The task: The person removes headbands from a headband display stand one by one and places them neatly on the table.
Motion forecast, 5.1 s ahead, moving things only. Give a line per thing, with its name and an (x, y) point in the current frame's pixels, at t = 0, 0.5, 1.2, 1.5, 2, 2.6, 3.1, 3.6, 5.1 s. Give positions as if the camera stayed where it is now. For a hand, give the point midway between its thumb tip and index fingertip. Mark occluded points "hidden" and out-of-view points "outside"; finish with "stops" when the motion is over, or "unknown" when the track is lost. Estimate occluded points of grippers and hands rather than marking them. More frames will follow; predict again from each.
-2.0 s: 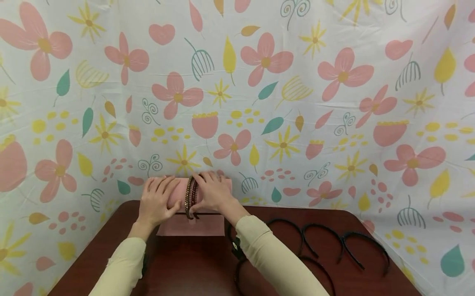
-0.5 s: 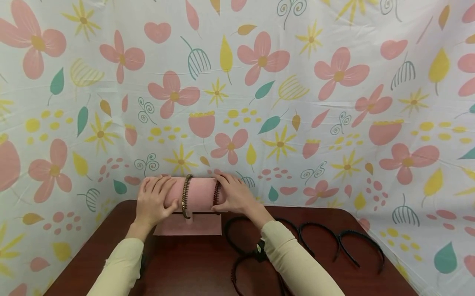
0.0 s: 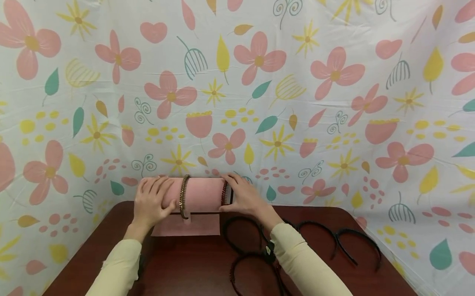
dark red beaded headband: (225, 192) (240, 193) (260, 207) (270, 214) (285, 229) (303, 242) (319, 256) (327, 264) (331, 274)
right hand: (228, 192) (243, 196) (263, 205) (273, 211) (290, 225) (309, 241) (324, 252) (333, 261) (331, 269)

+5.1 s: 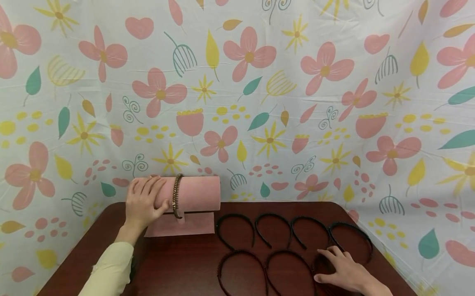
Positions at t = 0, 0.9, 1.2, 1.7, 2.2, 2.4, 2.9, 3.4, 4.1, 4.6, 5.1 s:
dark red beaded headband: (322, 268) (336, 272) stops
right hand: (324, 262) (305, 238) (292, 230) (276, 218) (259, 210) (252, 206) (232, 197) (211, 190) (183, 191) stops

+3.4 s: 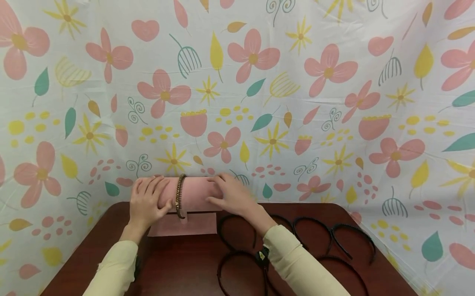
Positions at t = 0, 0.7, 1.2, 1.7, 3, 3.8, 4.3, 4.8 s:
gold beaded headband: (179, 197) (179, 197) (178, 197) (180, 197) (209, 194) (236, 195) (258, 203) (278, 212)
right hand: (214, 190) (186, 191) (182, 194) (185, 194) (212, 191) (240, 193) (263, 199) (284, 205)

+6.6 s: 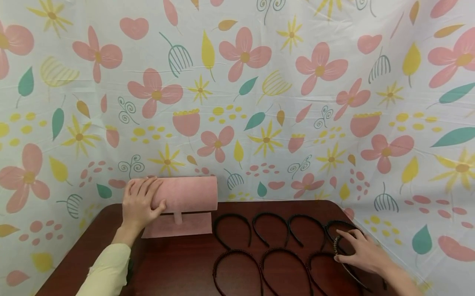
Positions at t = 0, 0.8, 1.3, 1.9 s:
gold beaded headband: (338, 251) (359, 267) (365, 273) hidden
right hand: (344, 243) (364, 257) (371, 263) unknown

